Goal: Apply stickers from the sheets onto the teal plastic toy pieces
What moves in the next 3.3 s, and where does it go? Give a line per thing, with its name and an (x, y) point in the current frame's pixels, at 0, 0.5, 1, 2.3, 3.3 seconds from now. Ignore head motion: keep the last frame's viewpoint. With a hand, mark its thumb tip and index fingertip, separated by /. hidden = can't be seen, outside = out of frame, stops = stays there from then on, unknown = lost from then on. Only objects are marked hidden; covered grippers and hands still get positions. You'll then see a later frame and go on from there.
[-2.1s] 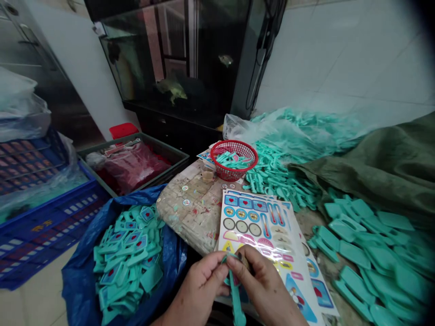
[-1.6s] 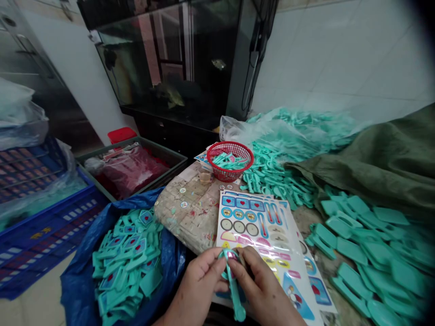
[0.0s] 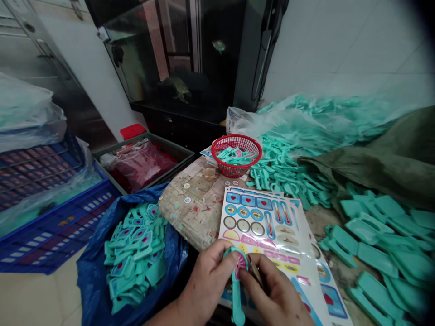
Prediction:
teal plastic toy piece with round head: (236, 283) (233, 288) (235, 288) (237, 287) (230, 312)
pink semicircle sticker: (241, 262) (242, 265) (238, 267) (238, 263) (236, 300)
thin metal sticker tool: (254, 268) hidden hidden (251, 264) (247, 282)
left hand: (239, 253)/(240, 262) (238, 257)/(236, 266) (236, 256)/(242, 262) (231, 253)/(240, 257) (237, 274)/(237, 301)

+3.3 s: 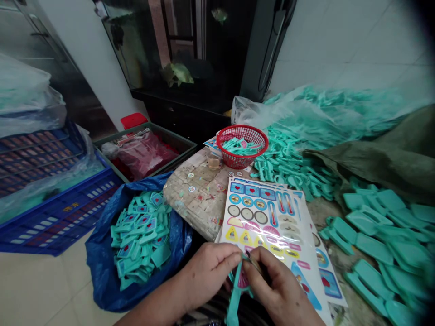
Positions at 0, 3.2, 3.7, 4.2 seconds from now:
teal plastic toy piece with round head: (237, 288) (204, 240) (221, 221) hidden
pink semicircle sticker: (243, 278) (205, 234) (222, 216) hidden
thin metal sticker tool: (253, 263) hidden hidden (279, 137)
left hand: (244, 255)/(244, 279) (192, 224)/(200, 220) (212, 210)/(218, 206) (214, 227)/(219, 223)

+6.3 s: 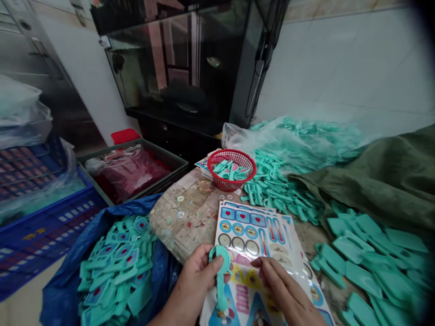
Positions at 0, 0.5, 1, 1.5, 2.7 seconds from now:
teal plastic toy piece with round head: (221, 275) (223, 282) (223, 282) (224, 281) (237, 288)
pink semicircle sticker: (241, 260) (241, 260) (241, 260) hidden (236, 271)
left hand: (224, 256)/(224, 254) (226, 260)/(227, 259) (229, 260)/(230, 259) (228, 260)/(229, 260) (233, 271)/(236, 262)

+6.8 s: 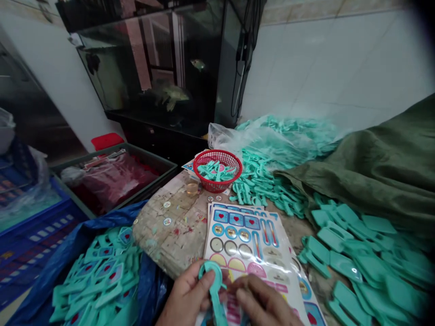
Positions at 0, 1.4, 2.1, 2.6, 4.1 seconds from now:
teal plastic toy piece with round head: (215, 292) (229, 304) (230, 300) (225, 299) (223, 297)
pink semicircle sticker: (256, 271) (256, 271) (233, 280) (223, 278) (221, 281)
left hand: (216, 268)/(222, 266) (231, 276)/(235, 276) (220, 272)/(228, 261) (216, 271)/(223, 260) (216, 278)/(223, 264)
right hand: (237, 290)/(233, 296) (258, 265)/(265, 269) (237, 275)/(244, 291) (230, 275)/(238, 289) (227, 278)/(237, 288)

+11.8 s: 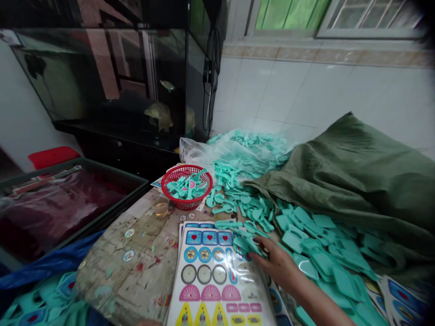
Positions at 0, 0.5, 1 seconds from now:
teal plastic toy piece: (249, 244) (265, 256) (256, 288)
thin metal sticker tool: hidden (277, 256) (264, 272)
right hand: (253, 253)/(251, 239) (264, 254)/(266, 252) (252, 276)/(259, 286)

